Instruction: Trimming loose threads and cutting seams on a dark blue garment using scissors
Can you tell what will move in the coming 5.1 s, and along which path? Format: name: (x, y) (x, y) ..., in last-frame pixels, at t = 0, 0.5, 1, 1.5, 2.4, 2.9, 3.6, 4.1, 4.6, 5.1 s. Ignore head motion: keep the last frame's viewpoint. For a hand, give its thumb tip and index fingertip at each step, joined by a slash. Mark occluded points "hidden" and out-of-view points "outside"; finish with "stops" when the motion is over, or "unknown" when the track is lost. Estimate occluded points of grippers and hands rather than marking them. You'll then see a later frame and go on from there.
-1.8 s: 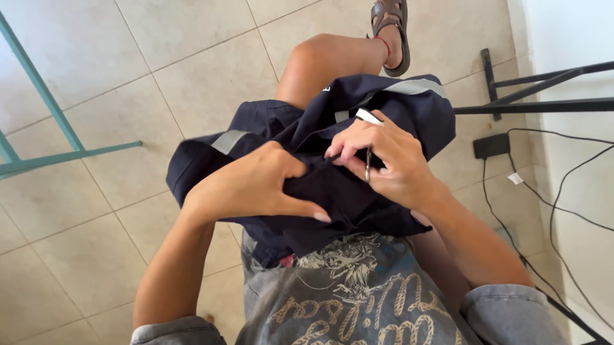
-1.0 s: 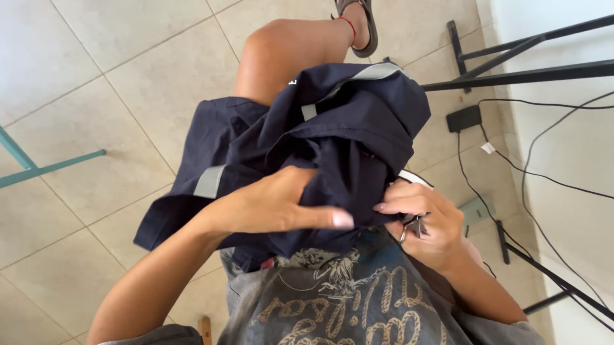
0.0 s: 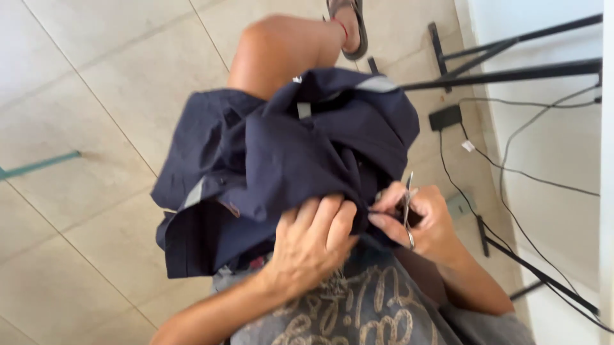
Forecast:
small metal scissors: (408, 211) (446, 290) (354, 251) (357, 244) (415, 224) (433, 254) (354, 252) (357, 248) (374, 251) (405, 236)
small white-handled tool: (410, 214) (409, 232) (350, 257) (355, 254) (418, 184) (417, 206) (350, 260) (355, 256) (383, 226) (415, 190)
left hand: (366, 225)/(354, 214) (336, 220)/(341, 213) (327, 219)/(338, 215) (327, 226)/(342, 221) (308, 226)/(331, 215) (338, 217)/(340, 213) (330, 219)/(338, 220) (337, 222)/(342, 222) (335, 232)/(347, 229) (320, 229)/(324, 226)
right hand: (373, 218)/(376, 216) (411, 280)/(367, 261) (341, 292)/(334, 251) (342, 283)/(340, 251) (373, 214)/(384, 213) (373, 267)/(381, 244) (338, 289)/(335, 250) (336, 284)/(339, 249) (347, 269)/(356, 248) (370, 214)/(379, 210)

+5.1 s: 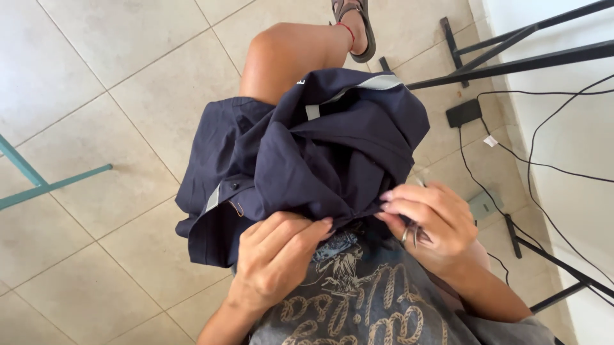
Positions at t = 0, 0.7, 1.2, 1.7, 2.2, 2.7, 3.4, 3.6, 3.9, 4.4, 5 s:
dark blue garment with reflective stripes: (305, 165) (306, 162) (309, 160) (310, 160) (309, 162) (311, 161) (310, 162) (308, 161) (309, 166) (298, 178) (297, 186)
small metal scissors: (413, 230) (423, 267) (363, 252) (363, 245) (374, 244) (365, 249) (378, 233) (407, 226) (421, 246) (398, 226) (426, 170)
small white-handled tool: (421, 184) (384, 228) (359, 258) hidden hidden hidden (416, 180) (423, 169) (433, 184) (389, 176) (420, 183)
left hand: (325, 225)/(329, 222) (333, 216)/(340, 215) (331, 218)/(338, 217) (345, 225)/(339, 219) (346, 226)/(343, 221) (336, 227)/(339, 221) (328, 226)/(338, 222) (325, 223)/(327, 226) (349, 313)/(346, 299) (301, 228)/(298, 232) (358, 250)/(329, 210)
right hand: (376, 210)/(386, 206) (380, 297)/(395, 256) (350, 297)/(341, 256) (343, 284)/(345, 253) (350, 275)/(353, 252) (347, 289)/(344, 259) (348, 233)/(366, 212) (381, 201)/(382, 205) (392, 228)/(392, 222) (355, 221)/(344, 205) (380, 177)/(384, 177)

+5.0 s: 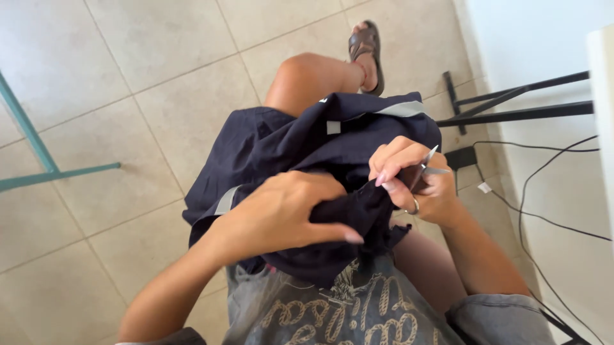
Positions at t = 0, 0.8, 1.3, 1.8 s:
dark blue garment with reflective stripes: (309, 179) (323, 178) (338, 176) (336, 183)
small metal scissors: (420, 175) (429, 246) (447, 253) (444, 238)
small white-handled tool: (415, 191) (449, 204) (463, 210) (427, 202)
left hand: (357, 240)/(334, 205) (399, 229)/(348, 170) (391, 239)/(342, 203) (415, 276)/(384, 262)
right hand: (381, 179)/(385, 179) (395, 232)/(406, 214) (415, 248)/(420, 222) (409, 226)/(411, 233)

